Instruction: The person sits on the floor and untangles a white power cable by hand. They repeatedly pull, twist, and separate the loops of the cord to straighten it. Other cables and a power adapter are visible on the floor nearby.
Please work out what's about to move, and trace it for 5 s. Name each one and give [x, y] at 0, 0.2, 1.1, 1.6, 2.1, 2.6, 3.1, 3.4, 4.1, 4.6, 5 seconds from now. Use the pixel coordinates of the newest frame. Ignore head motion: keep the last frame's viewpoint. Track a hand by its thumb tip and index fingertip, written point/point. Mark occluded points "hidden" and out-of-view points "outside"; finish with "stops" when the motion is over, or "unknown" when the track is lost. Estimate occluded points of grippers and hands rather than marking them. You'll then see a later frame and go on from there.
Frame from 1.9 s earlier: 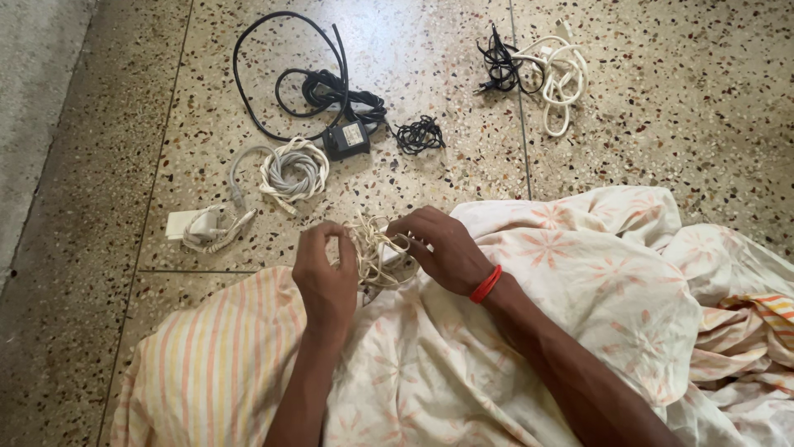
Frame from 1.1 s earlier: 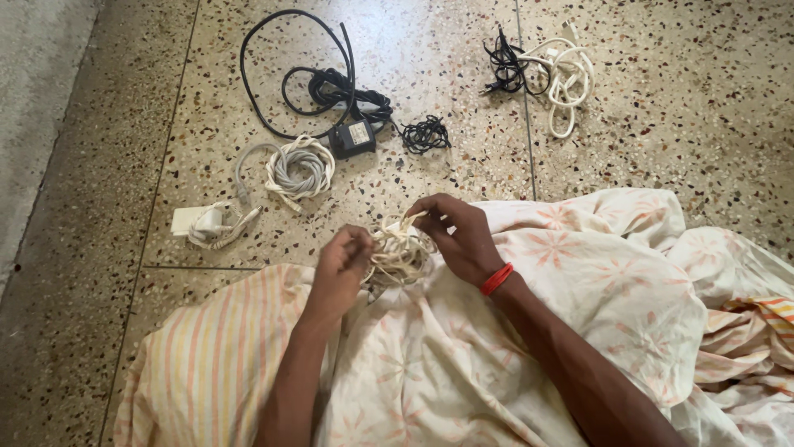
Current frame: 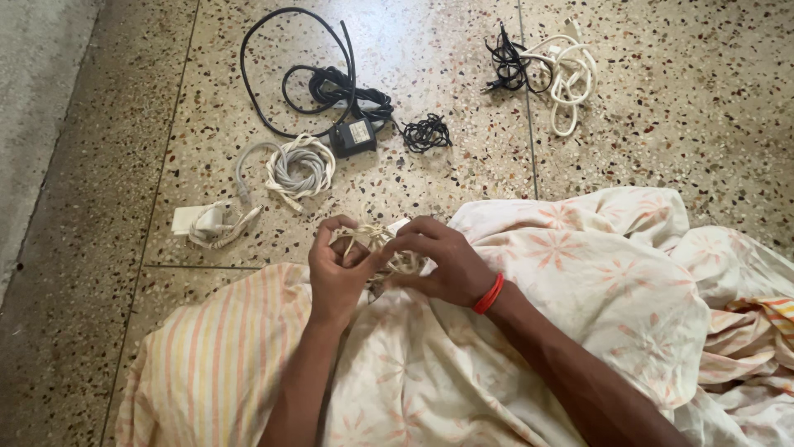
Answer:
left hand: [386, 249]/[360, 223] [379, 246]/[360, 219] [386, 246]/[371, 233] [379, 247]/[383, 231] [385, 265]/[379, 254] [339, 230]/[319, 210] [350, 239]/[348, 239] [374, 248]/[370, 247] [345, 228]/[352, 241] [378, 243]/[347, 255] [350, 248]/[341, 221]
right hand: [395, 281]/[389, 249] [410, 233]/[407, 223] [413, 229]/[403, 218] [405, 235]/[410, 225] [407, 256]/[390, 232] [400, 236]/[401, 227] [413, 219]/[417, 211] [415, 219]/[413, 213] [409, 229]/[429, 227] [417, 223]/[448, 236] [464, 194]/[481, 189]

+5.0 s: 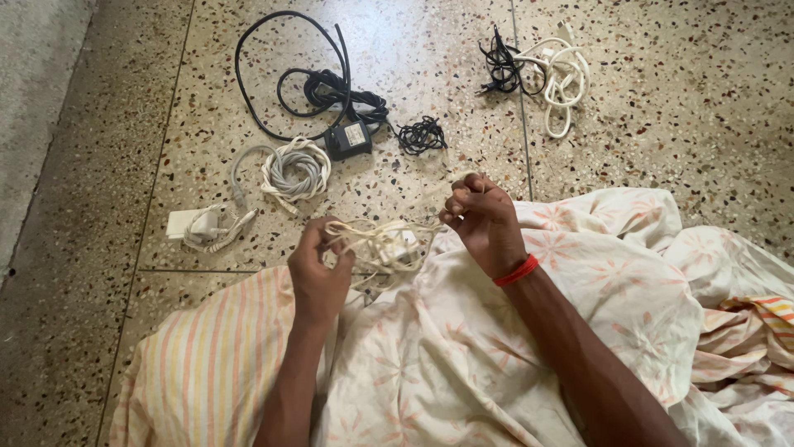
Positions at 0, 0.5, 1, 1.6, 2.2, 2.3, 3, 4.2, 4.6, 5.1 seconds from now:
tangled white power cable with adapter: [385, 245] [389, 242] [391, 236] [378, 238] [377, 246] [376, 247] [390, 238] [416, 226] [385, 243] [385, 251]
left hand: [350, 249]/[341, 223] [351, 241]/[329, 213] [354, 243]/[339, 222] [317, 225]/[327, 223] [369, 251]/[346, 226] [359, 249]/[337, 226] [376, 244]/[368, 229] [390, 248]/[391, 225] [331, 229]/[334, 226] [343, 230]/[350, 228]
right hand: [463, 195]/[480, 190] [513, 164]/[508, 192] [560, 157]/[548, 187] [503, 164]/[487, 166] [397, 255]/[397, 234] [398, 245]/[399, 231] [409, 231]/[406, 218] [445, 196]/[419, 193] [422, 213]/[429, 199] [393, 279]/[394, 261]

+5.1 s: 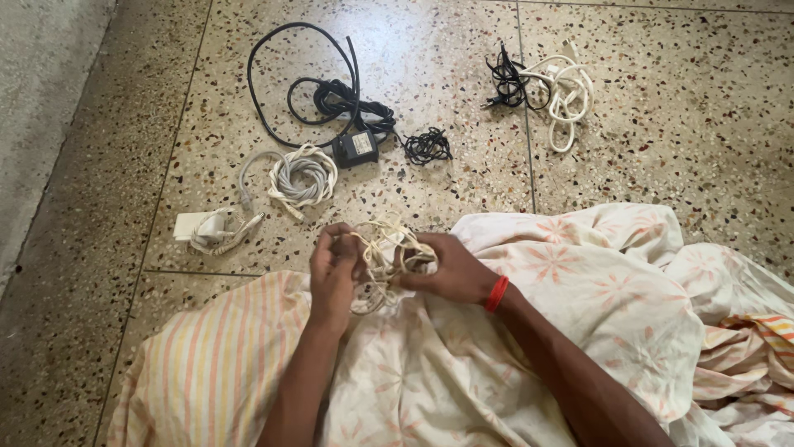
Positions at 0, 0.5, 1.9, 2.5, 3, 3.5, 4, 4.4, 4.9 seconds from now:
tangled white power cable with adapter: [390, 257] [398, 247] [398, 264] [411, 251] [404, 241] [407, 242] [409, 240] [420, 226] [407, 241]
left hand: [349, 235]/[355, 233] [395, 253]/[379, 229] [387, 281]/[394, 243] [396, 256]/[395, 253] [389, 265]/[379, 234] [371, 252]/[373, 260] [359, 250]/[352, 219] [412, 267]/[387, 238] [356, 243]/[356, 232]
right hand: [397, 285]/[399, 267] [397, 275]/[395, 252] [400, 265]/[405, 237] [435, 219]/[423, 216] [413, 260]/[422, 206] [437, 213]/[437, 197] [439, 213]/[435, 202] [454, 206]/[449, 183] [441, 214]/[454, 202]

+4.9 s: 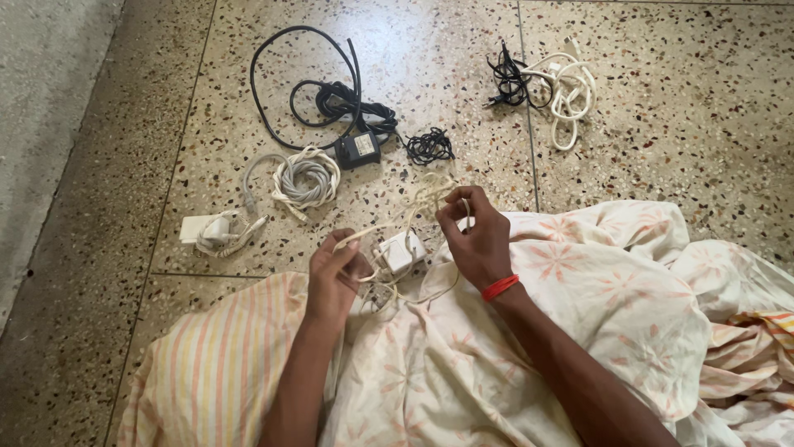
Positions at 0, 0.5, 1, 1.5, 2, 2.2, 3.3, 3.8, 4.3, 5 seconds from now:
tangled white power cable with adapter: [407, 241] [393, 244] [390, 243] [401, 252] [365, 245] [363, 239] [363, 243] [379, 247] [362, 242] [347, 243]
left hand: [355, 243]/[356, 232] [355, 242]/[370, 238] [284, 238]/[296, 236] [407, 266]/[392, 233] [319, 224]/[334, 237] [325, 230]/[335, 221] [352, 246]/[333, 217] [364, 256]/[358, 224] [350, 246]/[333, 207] [323, 254]/[295, 208]
right hand: [441, 214]/[453, 202] [395, 270]/[399, 247] [511, 169]/[502, 191] [449, 254]/[473, 267] [486, 180]/[481, 185] [477, 187]/[483, 172] [437, 215]/[437, 200] [395, 274]/[406, 262] [429, 220]/[434, 206] [436, 240]/[424, 236]

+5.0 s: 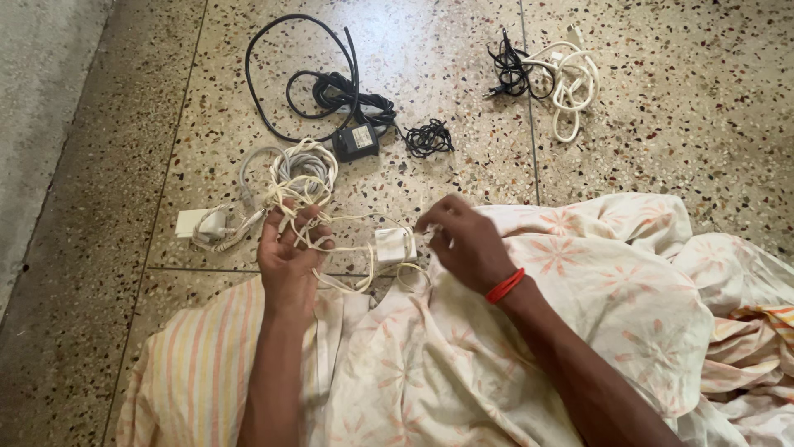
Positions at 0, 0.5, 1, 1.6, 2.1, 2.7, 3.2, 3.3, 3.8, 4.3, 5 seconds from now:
tangled white power cable with adapter: [345, 237] [333, 233] [356, 238] [374, 235] [384, 234] [375, 245] [371, 232] [371, 231] [363, 252] [381, 261] [401, 249]
left hand: [321, 248]/[291, 202] [299, 256]/[274, 207] [321, 271]/[308, 248] [355, 280]/[341, 256] [344, 239]/[341, 226] [377, 243]/[356, 217] [309, 228]/[293, 215] [303, 227]/[288, 214] [272, 231]/[282, 226] [346, 243]/[355, 226] [395, 248]/[391, 227]
right hand: [436, 233]/[423, 229] [427, 228]/[422, 233] [517, 174]/[505, 164] [405, 254]/[421, 243] [415, 235]/[416, 227] [417, 229]/[424, 225] [496, 166]/[490, 179] [493, 169]/[485, 180] [422, 252]/[403, 237] [423, 265]/[388, 247] [411, 244]/[398, 232]

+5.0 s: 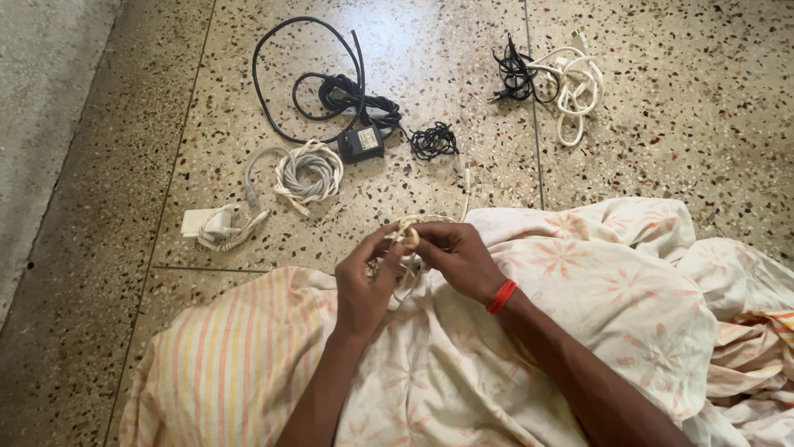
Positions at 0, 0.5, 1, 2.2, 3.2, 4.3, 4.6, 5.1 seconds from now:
tangled white power cable with adapter: [404, 250] [388, 252] [402, 249] [389, 247] [400, 239] [405, 240] [401, 245] [398, 248]
left hand: [399, 248]/[395, 228] [354, 234]/[356, 222] [394, 246]/[390, 226] [376, 241]/[357, 215] [366, 246]/[365, 223] [389, 246]/[385, 229] [364, 234]/[367, 224] [321, 228]/[320, 221]
right hand: [415, 245]/[402, 233] [413, 248]/[409, 240] [415, 246]/[420, 235] [405, 271]/[409, 226] [440, 222]/[436, 217] [405, 260]/[405, 231] [411, 246]/[402, 243] [447, 211]/[434, 223]

